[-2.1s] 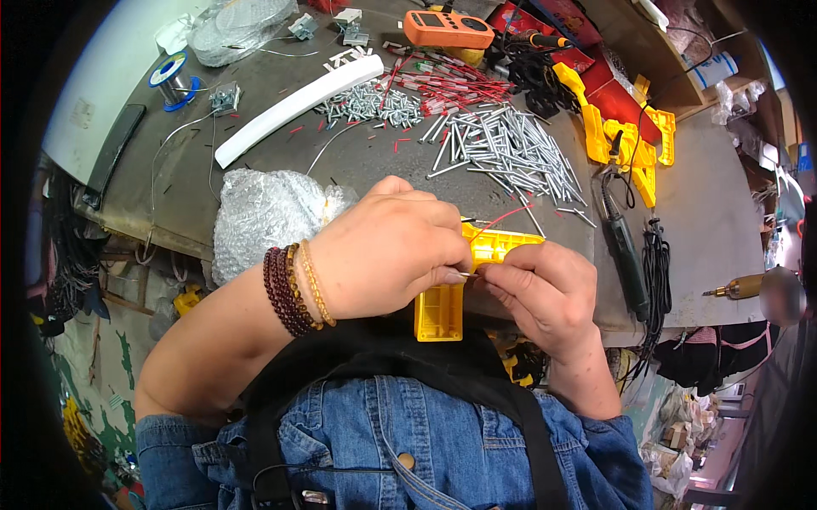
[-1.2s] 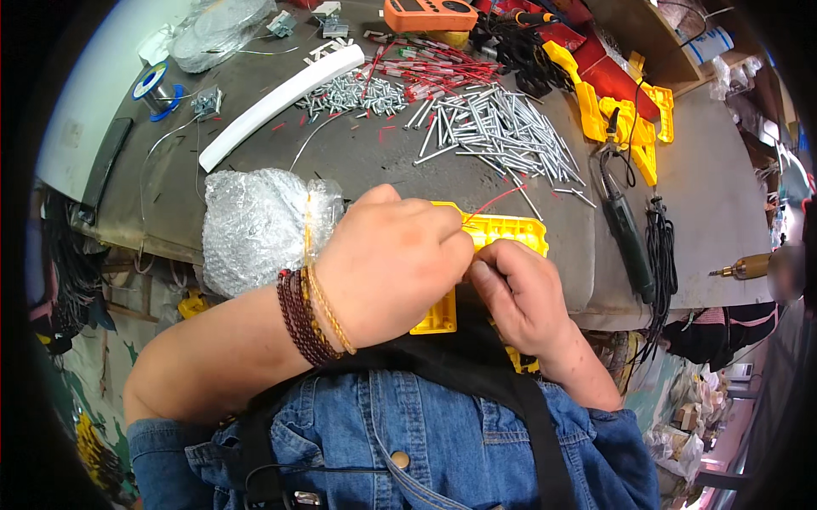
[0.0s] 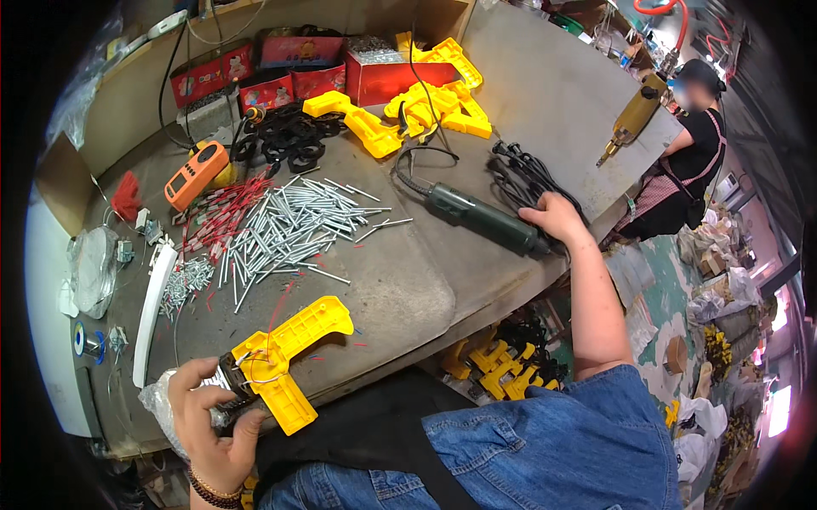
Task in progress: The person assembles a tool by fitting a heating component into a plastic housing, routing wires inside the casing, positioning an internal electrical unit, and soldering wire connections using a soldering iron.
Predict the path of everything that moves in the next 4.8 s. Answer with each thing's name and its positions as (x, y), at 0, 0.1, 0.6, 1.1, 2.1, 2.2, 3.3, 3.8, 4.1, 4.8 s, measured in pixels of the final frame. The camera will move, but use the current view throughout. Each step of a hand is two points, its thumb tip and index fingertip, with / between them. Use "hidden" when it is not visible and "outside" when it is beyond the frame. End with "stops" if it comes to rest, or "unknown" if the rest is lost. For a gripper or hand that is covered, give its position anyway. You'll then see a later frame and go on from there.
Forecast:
bundled black power cord: (530, 189) (543, 187) (436, 230) (361, 257) (380, 212) (382, 211) (296, 275) (313, 274) (319, 268) (299, 259)
small white insulating sleeve: hidden hidden hidden hidden hidden hidden (290, 386) (301, 394) (324, 402) hidden
left hand: (261, 415)/(223, 397) (278, 427)/(245, 411) (381, 390)/(392, 371) (340, 419)/(326, 416) (265, 212)/(257, 210) (265, 210)/(256, 207) (284, 395)/(276, 379) (293, 401)/(285, 390) (316, 412)/(312, 401) (314, 428)/(307, 417)
right hand: (529, 208)/(547, 205) (538, 191)/(550, 187) (387, 197)/(395, 177) (374, 411)/(369, 394) (366, 406)/(371, 389) (365, 406)/(370, 389) (333, 397)/(328, 384) (337, 412)/(341, 410) (337, 421)/(333, 406) (336, 416)/(330, 403)

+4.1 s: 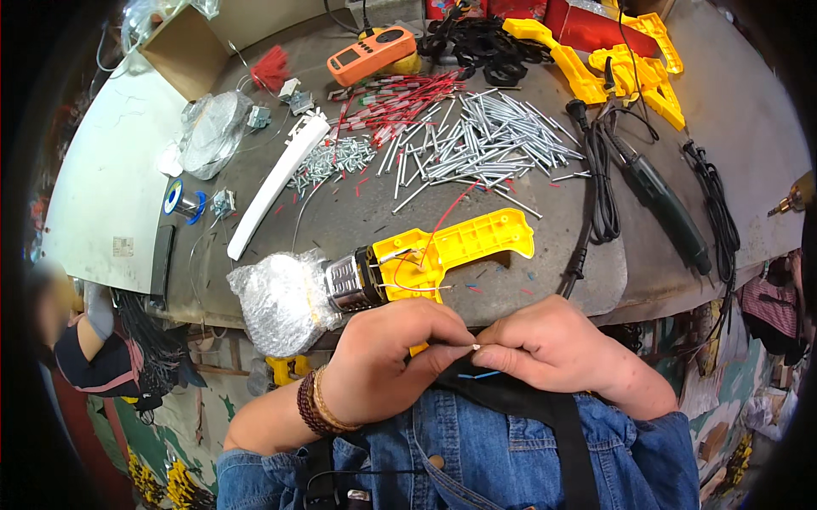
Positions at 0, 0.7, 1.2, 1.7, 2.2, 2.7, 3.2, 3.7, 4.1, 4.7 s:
bundled black power cord: (600, 199) (586, 183) (570, 181) (541, 183) (537, 182) (543, 181) (535, 189) (523, 188) (523, 184) (548, 178)
left hand: (457, 353)/(463, 340) (441, 367)/(446, 355) (417, 309)/(419, 294) (408, 319)/(419, 288) (409, 320)/(417, 288) (402, 318)/(412, 300) (413, 322)/(418, 306) (415, 314)/(416, 301) (410, 322)/(411, 306) (413, 336)/(424, 321)
right hand: (477, 370)/(474, 349) (475, 363)/(474, 346) (463, 313)/(465, 310) (453, 296)/(453, 293) (449, 294)/(450, 285) (463, 311)/(463, 299) (465, 323)/(457, 310) (449, 329)/(450, 313) (451, 322)/(448, 307) (471, 341)/(467, 320)

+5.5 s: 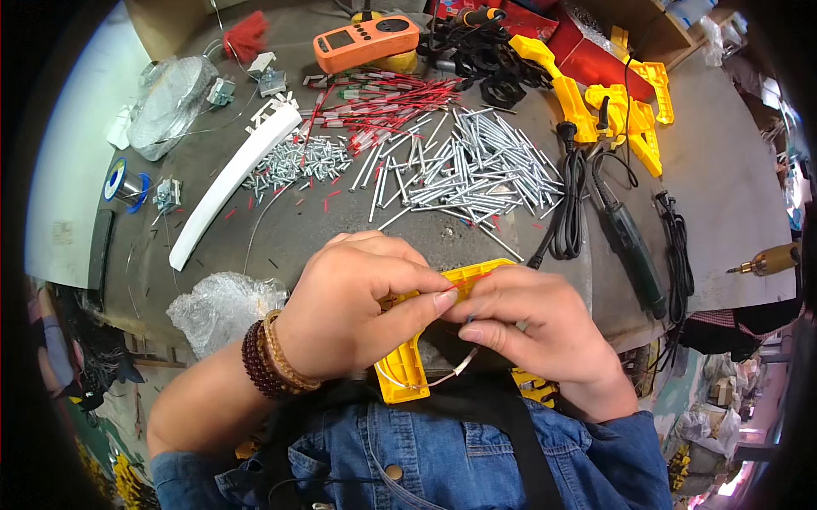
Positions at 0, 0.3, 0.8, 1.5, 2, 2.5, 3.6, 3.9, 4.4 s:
yellow heat gun housing with bubble-wrapped heater: (398, 306) (393, 326) (388, 354) (395, 377) (400, 364) (397, 379) (475, 289) stops
bundled black power cord: (569, 214) (564, 210) (551, 206) (558, 208) (567, 213) (559, 211) (548, 210) (542, 212) (545, 217)
left hand: (436, 303)/(439, 290) (446, 291)/(444, 280) (442, 286)/(443, 272) (443, 314)/(445, 304) (458, 329)/(439, 331) (453, 322)/(454, 314) (452, 323)/(451, 318) (459, 329)/(451, 324) (459, 335)/(452, 332)
right hand: (463, 331)/(457, 312) (458, 298)/(463, 288) (452, 296)/(461, 289) (468, 299)/(487, 286) (458, 311)/(501, 307) (468, 321)/(488, 303) (479, 141)/(476, 132) (421, 94)/(419, 83) (418, 97)/(424, 77)

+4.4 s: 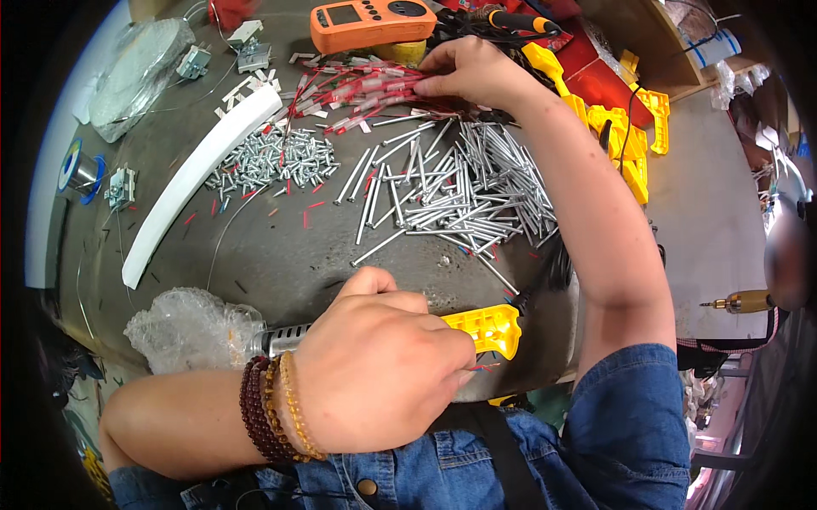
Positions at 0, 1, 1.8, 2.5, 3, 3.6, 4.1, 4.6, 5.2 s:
yellow heat gun housing with bubble-wrapped heater: (472, 329) (480, 327) (483, 331) (488, 334) (489, 328) (487, 327) (468, 328) (377, 367) (401, 355)
bundled black power cord: (559, 261) (580, 246) (552, 279) (555, 281) (569, 255) (565, 253) (571, 257) (579, 246) (583, 278)
bunch of red wires with indicator lamps: (370, 92) (389, 90) stops
small white insulating sleeve: hidden hidden hidden (475, 175) (503, 345) (497, 348) (474, 354) (459, 370) hidden
left hand: (457, 380)/(449, 377) (454, 369)/(452, 357) (459, 365)/(453, 357) (448, 358)/(451, 346) (450, 358)/(455, 347) (448, 356)/(453, 348) (454, 351)/(470, 308) (365, 398)/(389, 290) (436, 352)/(428, 337)
right hand: (416, 93)/(424, 71) (484, 362)/(493, 343) (381, 133)/(373, 128) (479, 196)/(472, 181) (513, 341)/(512, 330) (512, 344)/(509, 330) (496, 346)/(491, 330) (550, 304)/(552, 290) (460, 373)/(471, 355)

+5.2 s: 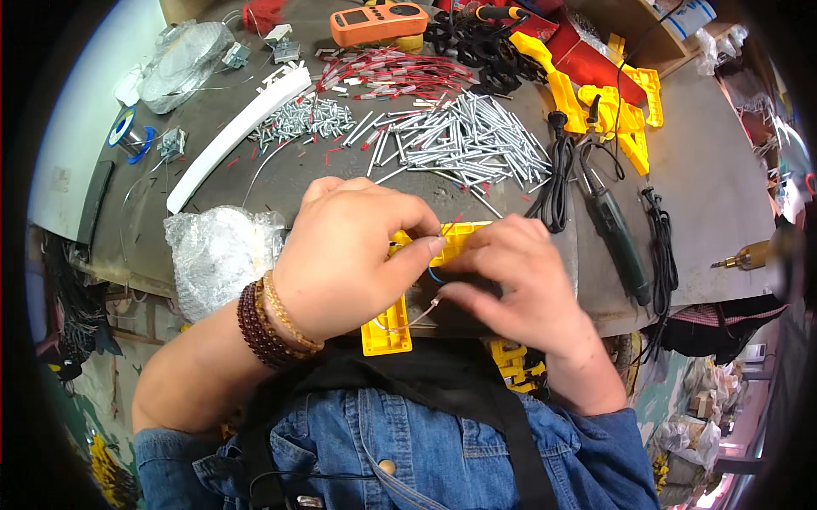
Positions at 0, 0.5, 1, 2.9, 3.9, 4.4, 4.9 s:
yellow heat gun housing with bubble-wrapped heater: (396, 249) (389, 253) (393, 245) (390, 226) (390, 226) (317, 254) (306, 250)
bundled black power cord: (557, 189) (547, 188) (543, 189) (519, 189) (538, 186) (533, 179) (476, 230)
left hand: (427, 251)/(421, 239) (426, 253)/(421, 242) (433, 248)/(430, 234) (447, 270)/(447, 258) (392, 269)/(412, 201) (254, 306)/(264, 214) (238, 170)/(227, 157)
right hand: (455, 286)/(463, 265) (436, 291)/(444, 280) (436, 271)/(445, 263) (483, 249)/(485, 271) (518, 240)/(521, 241) (548, 245)/(542, 225) (545, 75)/(550, 52)

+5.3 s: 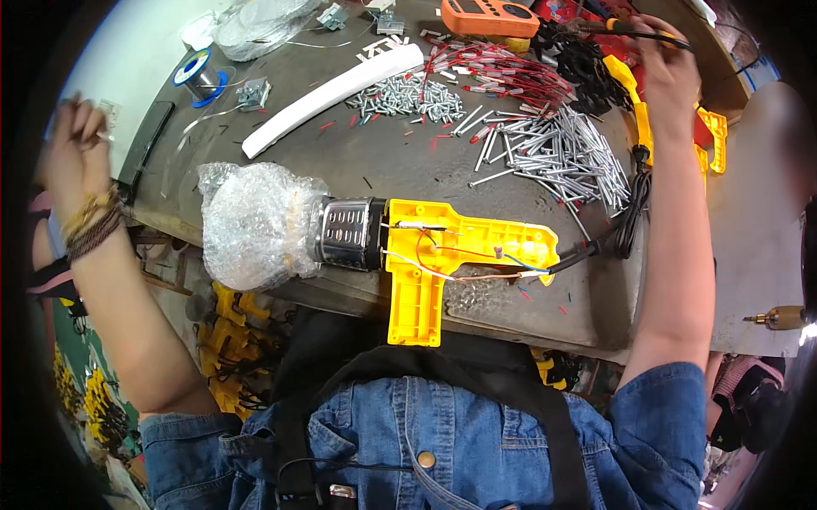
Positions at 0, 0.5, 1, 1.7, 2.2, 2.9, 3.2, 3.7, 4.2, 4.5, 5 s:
black and orange soldering iron: (619, 25) (626, 181) (620, 175) (621, 174) (628, 175) (585, 169) (583, 170) (629, 208) (584, 211) stops
thin silver solder wire: (105, 134) (442, 246) (457, 218) (465, 214) (433, 216) (436, 220) (434, 218) (430, 267) (444, 267) (446, 267) (441, 231)
left hand: (89, 87)/(96, 80) (411, 248)/(415, 241) (431, 220)/(433, 213) (434, 214)/(437, 210) (408, 220)/(410, 212) (412, 221)/(414, 217) (410, 219)/(417, 213) (415, 274)/(418, 264) (408, 273)/(425, 263) (413, 274)/(430, 264) (406, 238)/(420, 229)
right hand: (650, 38)/(654, 23) (714, 144)/(672, 119) (713, 157)/(677, 126) (720, 158)/(682, 127) (712, 158)/(679, 126) (690, 136)/(643, 114) (690, 137)/(643, 115) (722, 165)/(677, 131) (715, 174)/(655, 123) stops

